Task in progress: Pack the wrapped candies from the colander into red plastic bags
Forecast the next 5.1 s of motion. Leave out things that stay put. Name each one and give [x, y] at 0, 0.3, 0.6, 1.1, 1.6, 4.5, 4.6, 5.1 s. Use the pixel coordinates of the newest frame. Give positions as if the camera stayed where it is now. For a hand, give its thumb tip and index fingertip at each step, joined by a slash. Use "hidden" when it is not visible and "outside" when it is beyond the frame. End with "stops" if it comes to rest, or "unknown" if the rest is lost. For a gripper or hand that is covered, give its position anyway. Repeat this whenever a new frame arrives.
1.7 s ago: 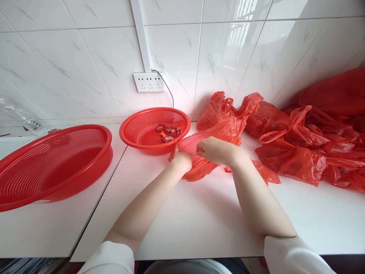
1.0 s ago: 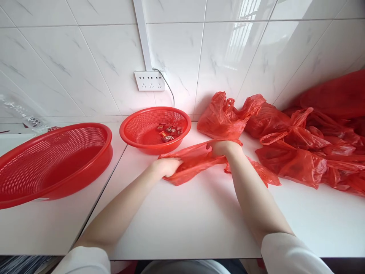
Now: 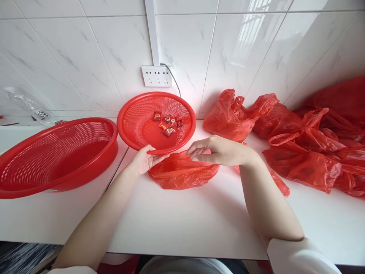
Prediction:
small red colander: [156, 124] [162, 120] [165, 116] [174, 118] [177, 114] [171, 115] [174, 116] [168, 116]
gold and red wrapped candy: [163, 126] [168, 122] [177, 129] [188, 138] [188, 138] [181, 137] [181, 138] [180, 142]
left hand: [156, 148]/[163, 146] [157, 153]/[158, 151] [158, 153]/[159, 152] [166, 158]/[166, 158] [166, 158]/[167, 158] [162, 157]/[162, 159] [163, 158]/[164, 159] [161, 156]/[161, 157]
right hand: [201, 159]/[187, 158] [205, 155]/[191, 154] [204, 152]/[192, 152] [192, 144]/[190, 140] [191, 145]/[189, 143] [185, 138]/[180, 135] [180, 146]/[175, 143] [188, 142]/[181, 144]

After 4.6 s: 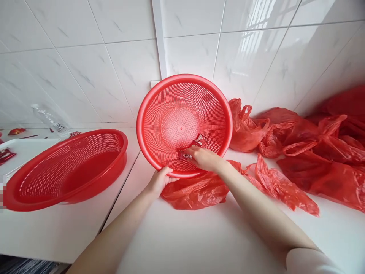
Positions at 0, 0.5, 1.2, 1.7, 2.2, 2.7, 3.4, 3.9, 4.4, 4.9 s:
small red colander: [184, 126] [178, 127] [186, 120] [185, 116] [183, 118] [186, 118] [177, 118] [183, 121] [176, 121] [180, 121]
red wrapped candy: [201, 140] [201, 140] [201, 140] [201, 140] [206, 143] [201, 149] [205, 177] hidden hidden hidden
red and white wrapped candy: hidden hidden hidden [192, 152] [192, 152] [192, 152] [192, 152] [194, 159] [193, 162] hidden
right hand: [190, 157]/[185, 153] [199, 152]/[192, 154] [191, 159]/[189, 156] [199, 166]/[193, 166] [200, 154]/[196, 156] [194, 155]/[195, 154] [205, 183]/[203, 187] [193, 170]/[190, 163] [197, 166]/[198, 166] [203, 158]/[198, 160]

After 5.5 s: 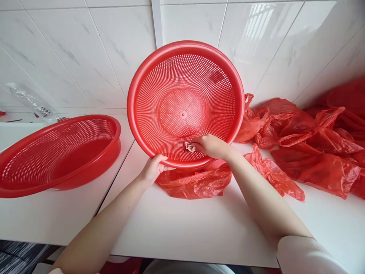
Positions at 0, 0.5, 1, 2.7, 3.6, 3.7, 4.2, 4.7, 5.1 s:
red plastic bag: [194, 182] [194, 182] [194, 182] [194, 180] [181, 163] [179, 163] [180, 172] [181, 175] [183, 175]
small red colander: [185, 107] [176, 104] [169, 105] [166, 122] stops
red and white wrapped candy: [190, 147] [188, 156] hidden hidden hidden hidden hidden hidden hidden
left hand: [168, 156]/[173, 154] [164, 154]/[169, 155] [162, 152]/[164, 152] unknown
right hand: [192, 144]/[195, 149] [194, 151]/[194, 158] [199, 160]/[197, 165] [235, 154]/[224, 143] [199, 146]/[187, 147] [197, 146]/[186, 148] [202, 168]/[203, 167] [195, 169]/[194, 170] [197, 170]/[196, 172]

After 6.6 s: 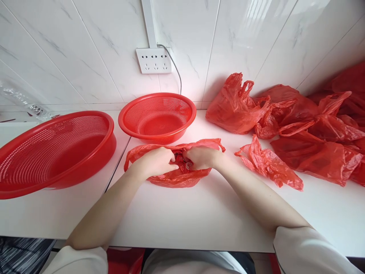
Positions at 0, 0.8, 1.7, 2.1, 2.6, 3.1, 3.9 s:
red candy with round white label: [189, 165] [175, 147] [182, 161] [185, 164] [181, 161] [186, 171] [181, 152]
left hand: [175, 167]/[166, 170] [179, 151]/[173, 155] [184, 168]/[169, 170] [188, 173]/[174, 174] [178, 169]/[171, 171] [182, 178]/[174, 180] [181, 158]/[180, 160]
right hand: [192, 167]/[196, 167] [182, 149]/[181, 148] [183, 163]/[181, 161] [187, 163]/[184, 161] [187, 164]/[186, 160] [192, 178]/[189, 174] [184, 159]/[185, 157]

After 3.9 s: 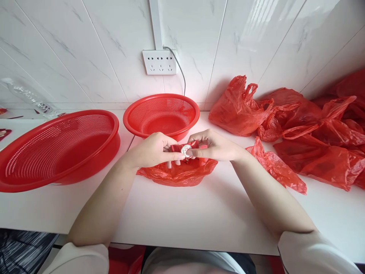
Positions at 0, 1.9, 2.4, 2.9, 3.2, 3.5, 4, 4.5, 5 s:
red plastic bag: [178, 170] [177, 167] [178, 166] [180, 165] [184, 158] [185, 152] [187, 145] [182, 143] [174, 155]
red candy with round white label: [186, 151] [190, 168] [190, 168] [190, 168] hidden hidden hidden hidden hidden
right hand: [189, 158]/[189, 156] [192, 155]/[188, 160] [217, 137]/[216, 130] [224, 147]/[217, 134] [228, 135]/[219, 127] [242, 111]/[246, 87] [275, 105]/[299, 89] [265, 93]/[274, 93] [243, 99]/[241, 94]

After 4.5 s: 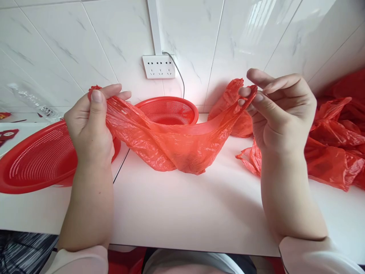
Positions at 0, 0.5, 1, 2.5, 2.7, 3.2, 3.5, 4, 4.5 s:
red plastic bag: [178, 145] [173, 156] [171, 158] [169, 155] [168, 153] stops
left hand: [103, 89]/[124, 91] [127, 106]/[129, 105] [142, 153]/[150, 130] [141, 127]/[142, 130] [137, 121]/[137, 124] [138, 120]/[137, 122] [140, 122]/[139, 123] [141, 123]/[140, 121] [131, 109]/[136, 115]
right hand: [256, 97]/[264, 97] [237, 102]/[235, 98] unknown

